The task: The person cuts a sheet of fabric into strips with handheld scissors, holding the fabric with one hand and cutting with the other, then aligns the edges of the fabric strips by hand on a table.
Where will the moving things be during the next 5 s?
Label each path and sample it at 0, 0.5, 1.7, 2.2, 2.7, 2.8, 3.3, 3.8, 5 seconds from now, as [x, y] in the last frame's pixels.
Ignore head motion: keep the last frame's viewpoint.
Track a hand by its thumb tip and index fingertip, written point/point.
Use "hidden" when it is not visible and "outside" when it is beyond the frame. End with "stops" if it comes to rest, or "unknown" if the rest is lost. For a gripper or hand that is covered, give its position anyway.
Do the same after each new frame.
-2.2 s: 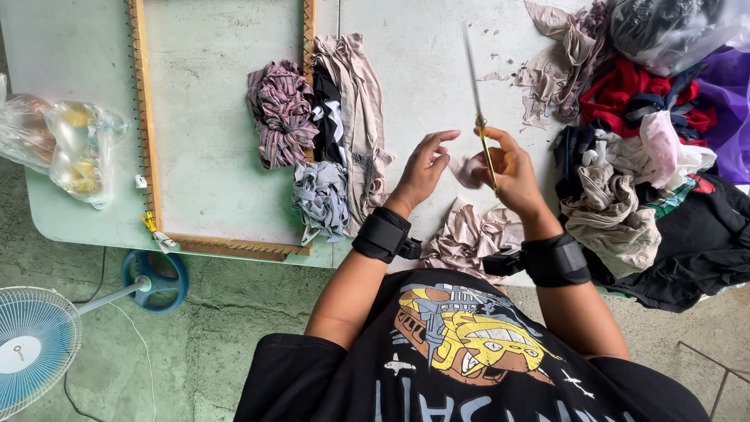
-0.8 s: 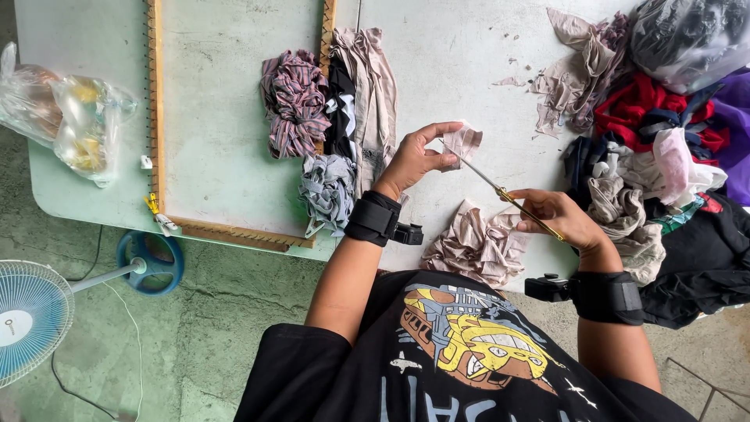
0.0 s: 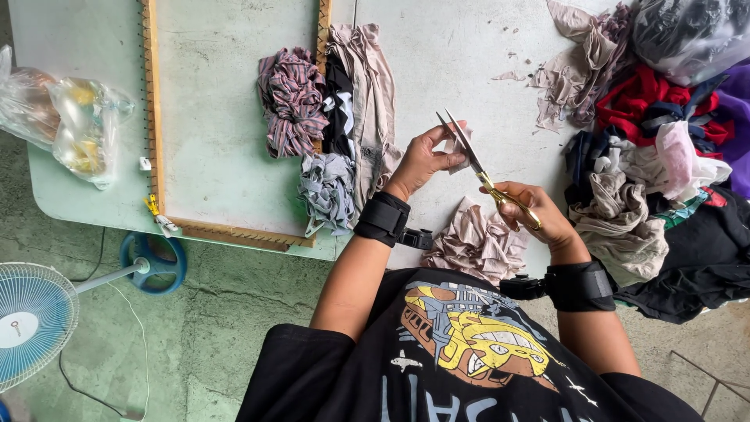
gold-handled scissors: [484, 178] [497, 158] [504, 127] [479, 172] [477, 169] [478, 169] [480, 168] [489, 162] [495, 155]
pale pink fabric strip: [457, 144] [465, 142] [471, 153] [454, 140] [451, 142] [452, 142] [454, 143] [468, 133] [478, 131]
pale pink fabric strip: hidden hidden [483, 182] [466, 157] stops
left hand: [464, 158]/[465, 126] [467, 163]/[467, 123] [463, 149]/[467, 149] [449, 129]/[451, 130] [448, 134]/[449, 136] [447, 132]/[448, 135] [449, 130]/[453, 131] [467, 121]/[469, 122] [474, 132]/[468, 120]
right hand: [499, 209]/[485, 190] [501, 194]/[493, 173] [486, 167]/[499, 134] [474, 212]/[482, 176] [470, 207]/[483, 174] [472, 206]/[484, 174] [478, 206]/[487, 175] [485, 200]/[492, 172] [484, 196]/[502, 163]

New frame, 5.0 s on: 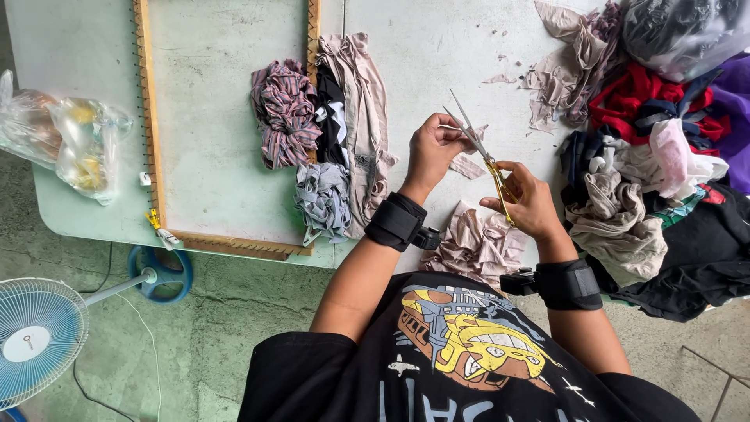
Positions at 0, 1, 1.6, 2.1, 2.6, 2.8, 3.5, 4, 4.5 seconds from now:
gold-handled scissors: [490, 162] [522, 155] [497, 179] [494, 176] [497, 133] [498, 125] [495, 131] [513, 199] [496, 201]
pale pink fabric strip: [471, 138] [447, 143] [392, 203] [394, 207] [463, 152] [471, 155] [471, 178] [444, 154] [458, 166]
left hand: [467, 139]/[460, 129] [429, 134]/[427, 133] [388, 166]/[387, 164] [399, 166]/[392, 167] [456, 166]/[458, 145] [454, 171]/[462, 145] [466, 182]/[462, 183] [447, 159]/[452, 138] [458, 179]/[460, 148]
right hand: [480, 204]/[497, 169] [508, 190]/[531, 165] [497, 210]/[508, 180] [488, 211]/[504, 177] [468, 177]/[485, 139] [472, 170]/[489, 132] [488, 177]/[500, 132] [523, 236]/[517, 204] [512, 240]/[499, 208]

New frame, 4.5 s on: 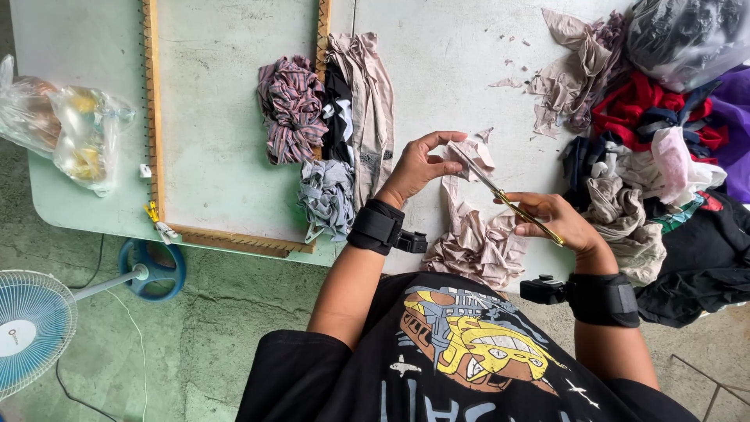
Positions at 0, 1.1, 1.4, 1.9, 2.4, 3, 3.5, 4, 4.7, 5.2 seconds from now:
gold-handled scissors: [498, 193] [485, 190] [482, 186] [498, 174] [485, 180] [485, 179] [484, 179] [490, 177] [510, 174] [532, 142]
pale pink fabric strip: [462, 156] [458, 163] [460, 163] [450, 156] [454, 149] [455, 155] [455, 157] [462, 155] [420, 147] [401, 166]
left hand: [462, 169]/[464, 138] [458, 174]/[462, 146] [462, 177]/[467, 149] [449, 162]/[451, 161] [455, 147]/[453, 145] [449, 142]/[450, 144] [453, 145]/[452, 145] [463, 138]/[461, 139] [399, 112]/[402, 116] [389, 133]/[382, 132]
right hand: [513, 232]/[501, 201] [498, 227]/[487, 199] [492, 223]/[484, 195] [499, 212]/[494, 182] [482, 224]/[487, 182] [483, 218]/[490, 183] [483, 221]/[489, 185] [486, 214]/[493, 181] [507, 207]/[515, 180] [518, 180]/[537, 150]

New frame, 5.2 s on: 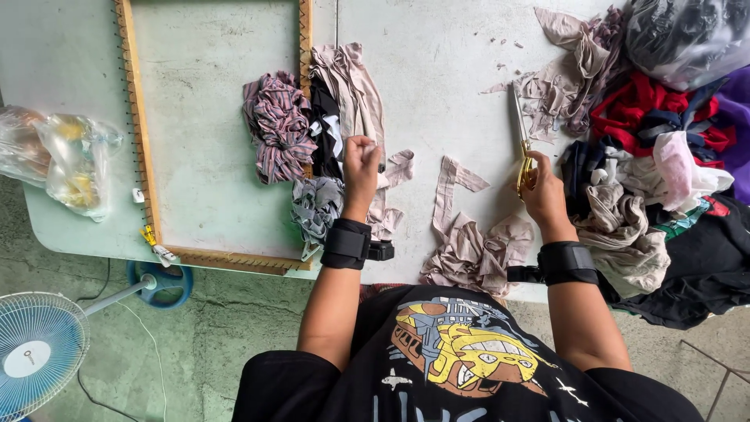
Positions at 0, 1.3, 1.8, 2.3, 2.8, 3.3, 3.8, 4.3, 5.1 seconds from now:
gold-handled scissors: [525, 147] [522, 163] stops
pale pink fabric strip: [393, 176] hidden [390, 230] [390, 230] hidden hidden hidden hidden hidden
pale pink fabric strip: [446, 181] [462, 198] [434, 166] [440, 169] [441, 170] [447, 201] [442, 190] [466, 198] [456, 200]
left hand: [379, 145]/[371, 143] [465, 184]/[467, 175] [396, 142]/[399, 140] [372, 140]/[370, 144] [466, 203]/[463, 197] [447, 182]/[446, 180] [418, 190]/[436, 132] [430, 176]/[453, 162] [465, 179]/[465, 167]
right hand: [513, 184]/[530, 154] [475, 169]/[475, 147] [472, 189]/[472, 181] [509, 196]/[512, 194] [488, 177]/[472, 162] [459, 181]/[449, 185] [483, 182]/[470, 187] [492, 170]/[481, 175] [468, 170]/[467, 173]

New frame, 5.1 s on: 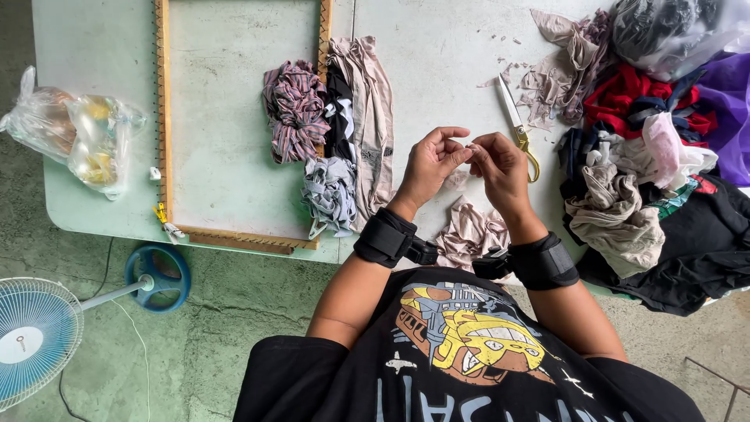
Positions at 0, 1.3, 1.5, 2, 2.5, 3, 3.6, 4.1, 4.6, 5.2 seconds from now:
pale pink fabric strip: [461, 171] [470, 151] [471, 147] [452, 167] [466, 164] [464, 172] [465, 178] [461, 175] [459, 176] [450, 174]
left hand: [469, 151]/[469, 142] [471, 156]/[467, 151] [459, 147]/[457, 146] [450, 145]/[454, 146] [460, 150]/[464, 149] [465, 161]/[470, 145] [461, 159]/[461, 156] [460, 158]/[458, 157] [462, 156]/[460, 152] [461, 149]/[464, 155]
right hand: [472, 146]/[471, 150] [470, 137]/[468, 143] [471, 150]/[475, 136] [457, 163]/[459, 156] [468, 154]/[472, 154] [469, 158]/[470, 157] [469, 156]/[469, 156] [467, 159]/[465, 154] [468, 157]/[470, 155] [468, 153]/[468, 148]

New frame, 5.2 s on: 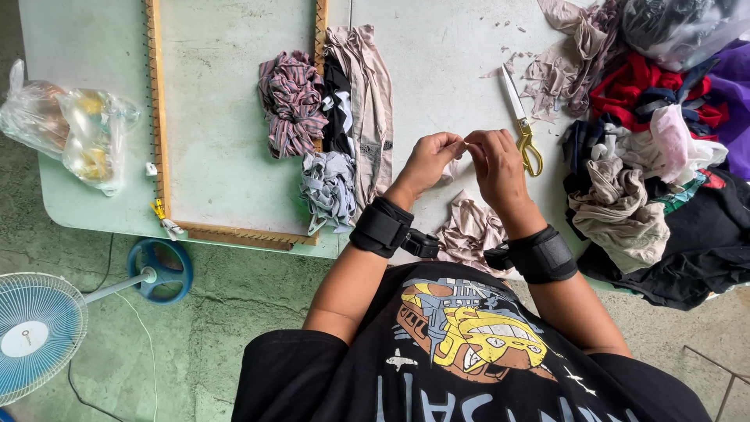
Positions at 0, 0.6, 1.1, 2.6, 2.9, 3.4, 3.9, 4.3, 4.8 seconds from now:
left hand: [464, 140]/[467, 146] [462, 146]/[465, 149] [467, 145]/[466, 148] [467, 164]/[456, 164] [459, 173]/[450, 174] [469, 176]/[477, 161] [465, 169]/[465, 174] [463, 173]/[461, 178] [462, 170]/[462, 170]
right hand: [471, 145]/[471, 140] [474, 148]/[473, 144] [479, 143]/[481, 138] [470, 166]/[471, 177] [471, 175]/[476, 183] [467, 170]/[469, 173] [466, 174]/[478, 180] [476, 174]/[490, 183] [466, 168]/[469, 164]

